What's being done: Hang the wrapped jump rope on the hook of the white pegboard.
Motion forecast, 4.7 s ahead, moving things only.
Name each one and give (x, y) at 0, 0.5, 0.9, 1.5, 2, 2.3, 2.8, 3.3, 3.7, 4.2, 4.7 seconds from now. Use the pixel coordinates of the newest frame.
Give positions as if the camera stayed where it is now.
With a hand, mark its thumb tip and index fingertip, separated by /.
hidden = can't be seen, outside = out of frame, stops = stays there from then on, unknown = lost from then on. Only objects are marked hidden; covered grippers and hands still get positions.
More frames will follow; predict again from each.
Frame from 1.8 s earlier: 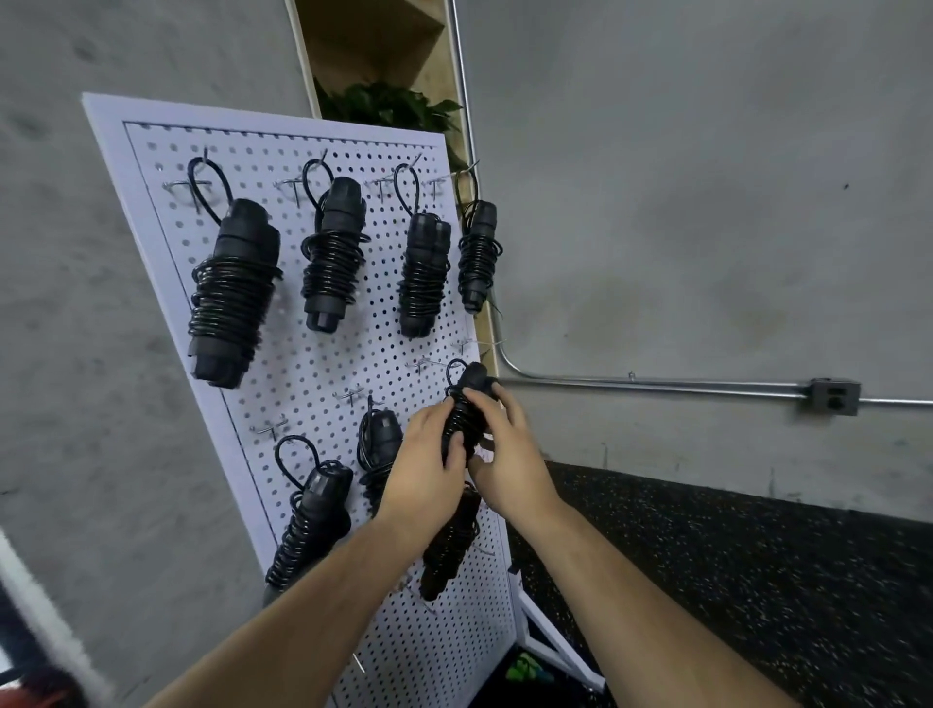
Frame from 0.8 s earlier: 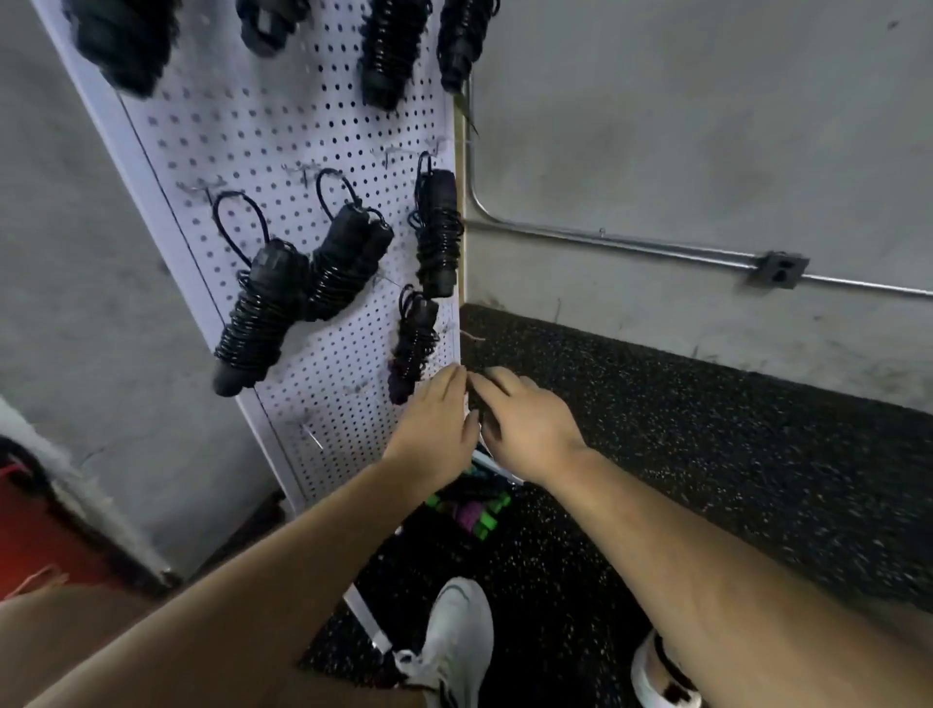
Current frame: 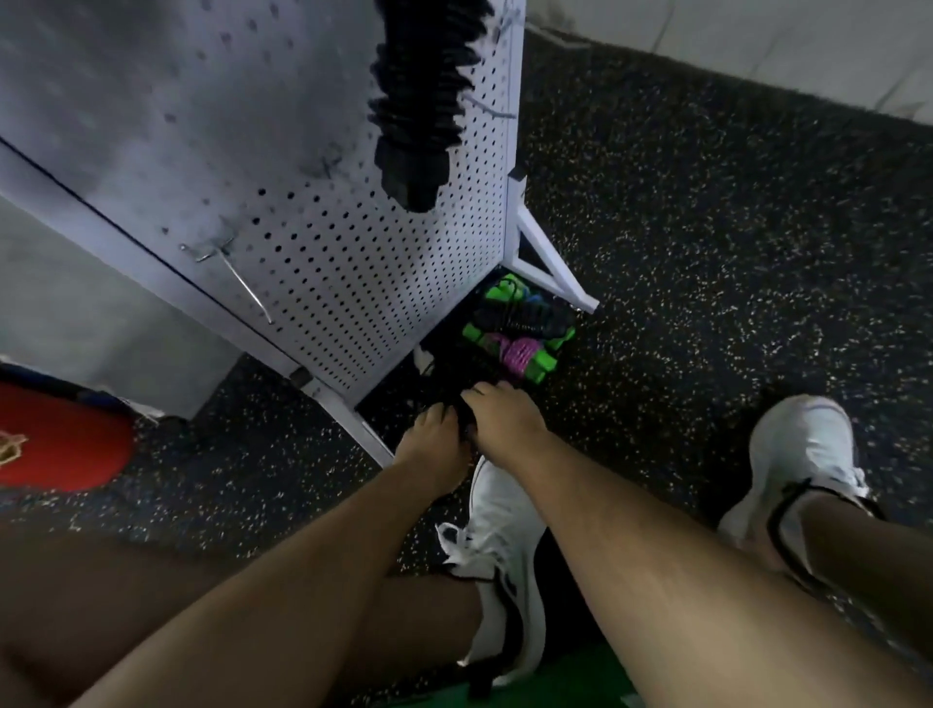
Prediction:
black wrapped jump rope: (453, 391) (438, 407) (456, 369) (611, 156) outside hidden outside outside stops
left hand: (467, 436)/(452, 404) (438, 449)/(432, 418) (464, 420)/(457, 359) (625, 234)/(585, 110) unknown
right hand: (472, 421)/(465, 394) (446, 444)/(467, 398) (473, 406)/(473, 352) (734, 245)/(722, 59) unknown

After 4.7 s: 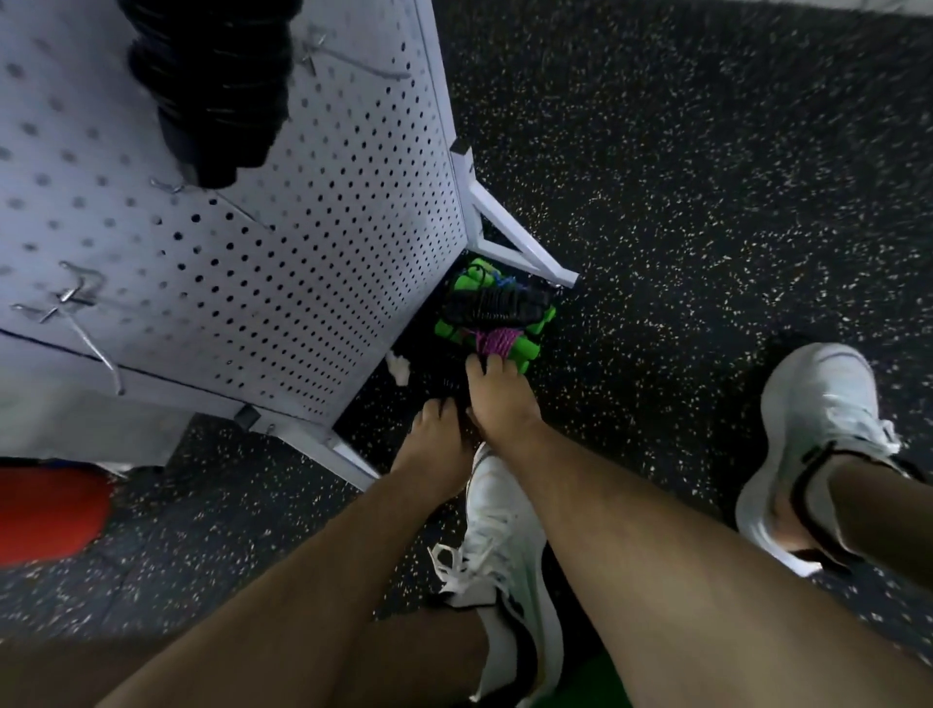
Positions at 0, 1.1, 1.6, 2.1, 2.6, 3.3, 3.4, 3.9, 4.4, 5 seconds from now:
black wrapped jump rope: (461, 400) (436, 478) (298, 483) (246, 430) (242, 408) stops
black wrapped jump rope: (496, 307) (496, 307) (496, 307) (496, 307) (496, 307) (496, 307) (496, 307) (488, 312) (468, 323) (439, 334)
left hand: (471, 433)/(454, 404) (409, 528)/(394, 469) (331, 621)/(211, 483) (257, 542)/(144, 438) (303, 535)/(245, 443) (492, 420)/(468, 355) (499, 393)/(481, 332) (477, 372)/(466, 322) (474, 378)/(431, 327) (444, 433)/(411, 345)
right hand: (476, 394)/(477, 355) (483, 552)/(461, 451) (198, 613)/(189, 466) (163, 514)/(152, 385) (269, 518)/(224, 441) (504, 400)/(494, 338) (523, 380)/(513, 314) (512, 354)/(516, 294) (491, 376)/(499, 316) (423, 385)/(457, 279)

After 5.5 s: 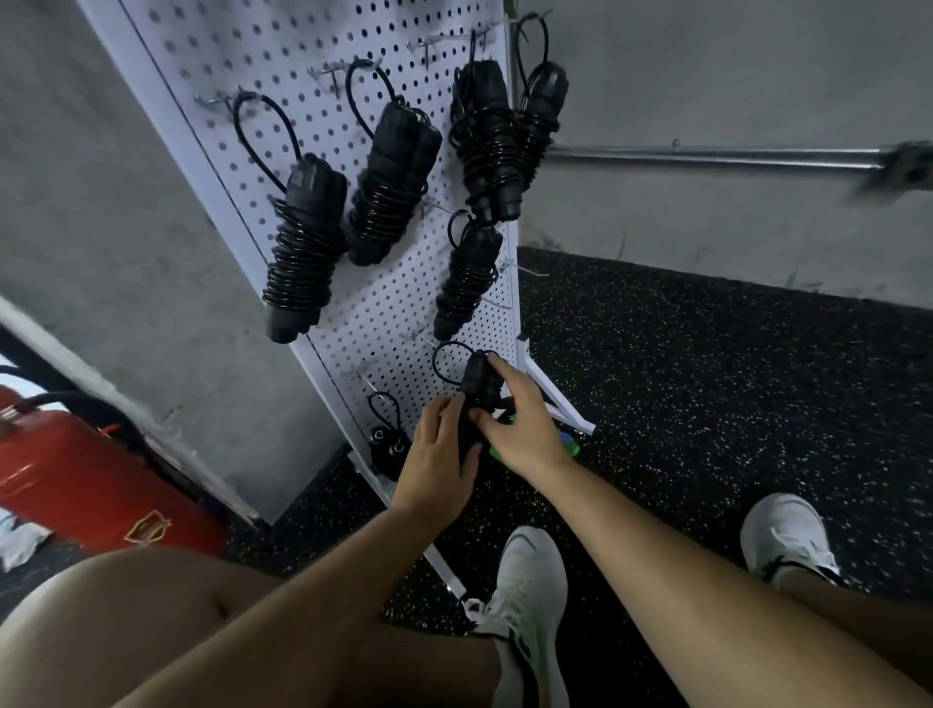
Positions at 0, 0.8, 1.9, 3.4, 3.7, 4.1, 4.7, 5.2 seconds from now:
black wrapped jump rope: (475, 401) (451, 391) stops
pink jump rope with green handles: (524, 461) (524, 461) (521, 461) (543, 395) (531, 375) (527, 376) (518, 371) (520, 368)
left hand: (475, 446)/(456, 397) (497, 473)/(481, 427) (512, 483)/(501, 462) (524, 347)/(527, 355) (511, 330)/(517, 337) (514, 332)/(518, 341) (507, 328)/(513, 331) (507, 325)/(514, 326)
right hand: (474, 413)/(489, 358) (505, 459)/(490, 415) (522, 484)/(539, 465) (557, 361)/(555, 330) (533, 325)/(518, 319) (528, 343)/(526, 348) (520, 324)/(521, 334) (519, 323)/(519, 330)

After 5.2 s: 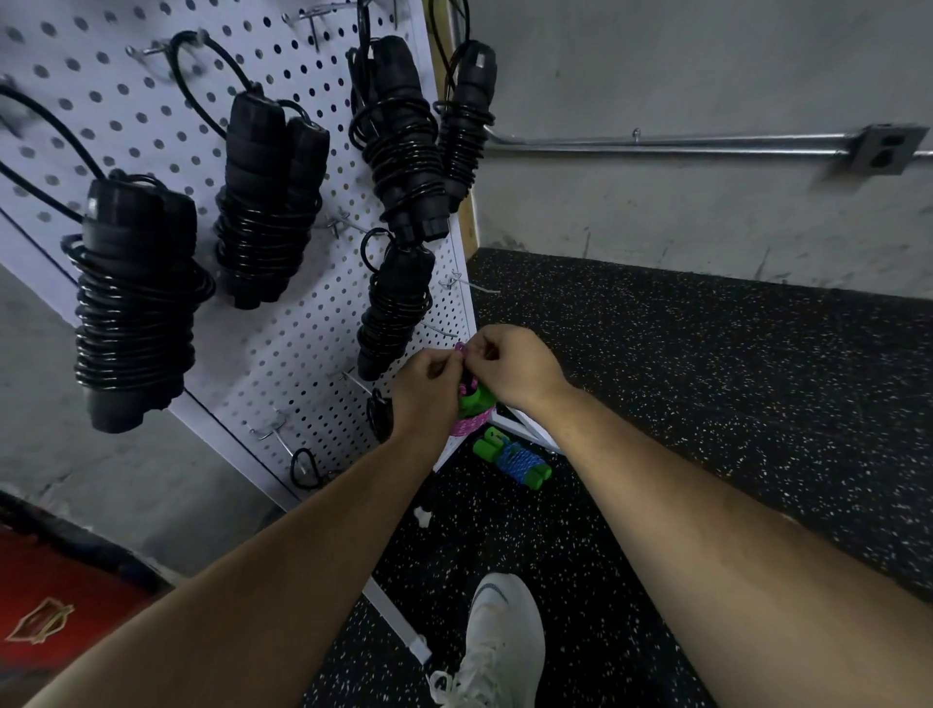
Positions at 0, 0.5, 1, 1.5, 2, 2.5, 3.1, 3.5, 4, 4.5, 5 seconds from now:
pink jump rope with green handles: (472, 404) (474, 382) (461, 376) (445, 365) stops
blue jump rope with green handles: (513, 458) (513, 458) (513, 458) (513, 458) (513, 458) (523, 457) (555, 395) (574, 356) (566, 347) (546, 324) (525, 319)
left hand: (452, 356)/(461, 357) (449, 336)/(451, 343) (445, 352)/(449, 354) (489, 438)/(488, 425) (508, 476)/(503, 451) (508, 476)/(496, 468) (538, 379)/(546, 370) (526, 315)/(528, 305) (578, 367)/(548, 331) (534, 356)/(530, 319) (509, 311)/(511, 325)
right hand: (467, 354)/(467, 362) (466, 323)/(470, 338) (455, 338)/(448, 345) (502, 434)/(496, 409) (513, 476)/(511, 446) (520, 495)/(533, 458) (573, 382)/(578, 352) (584, 325)/(562, 292) (556, 321)/(553, 305) (549, 294)/(542, 297) (527, 307)/(517, 301)

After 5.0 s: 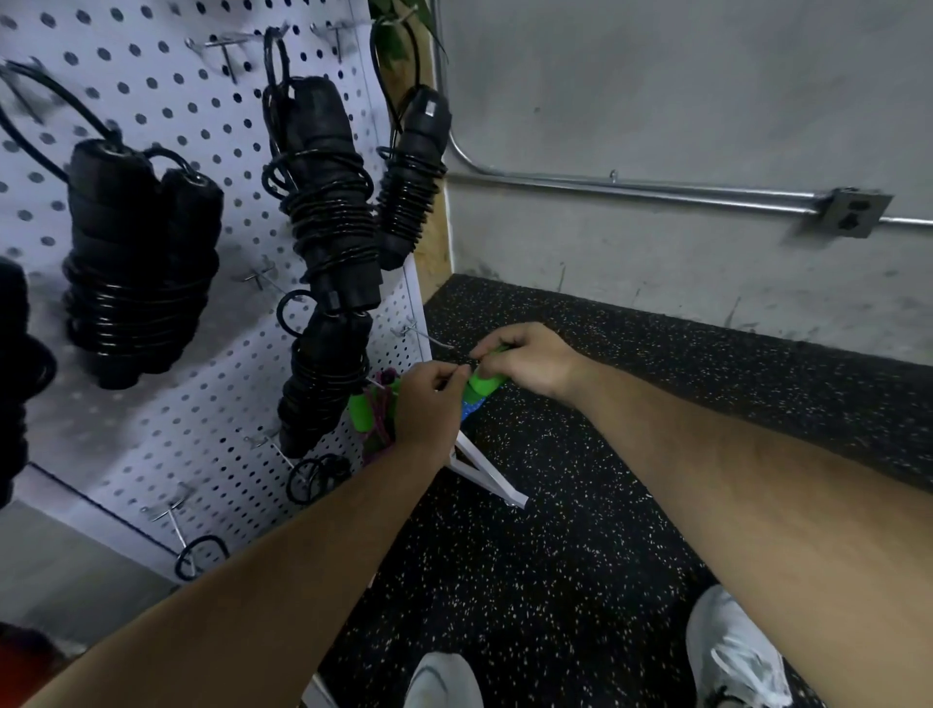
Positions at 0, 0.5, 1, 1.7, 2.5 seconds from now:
blue jump rope with green handles: (474, 391) (486, 396) (484, 391) (472, 378) (463, 370)
left hand: (464, 369)/(465, 385) (452, 378)/(460, 384) (449, 371)/(459, 379) (453, 357)/(450, 342) (440, 352)/(446, 349)
right hand: (483, 368)/(473, 360) (492, 372)/(471, 366) (470, 370)/(466, 371) (471, 346)/(462, 358) (456, 344)/(448, 351)

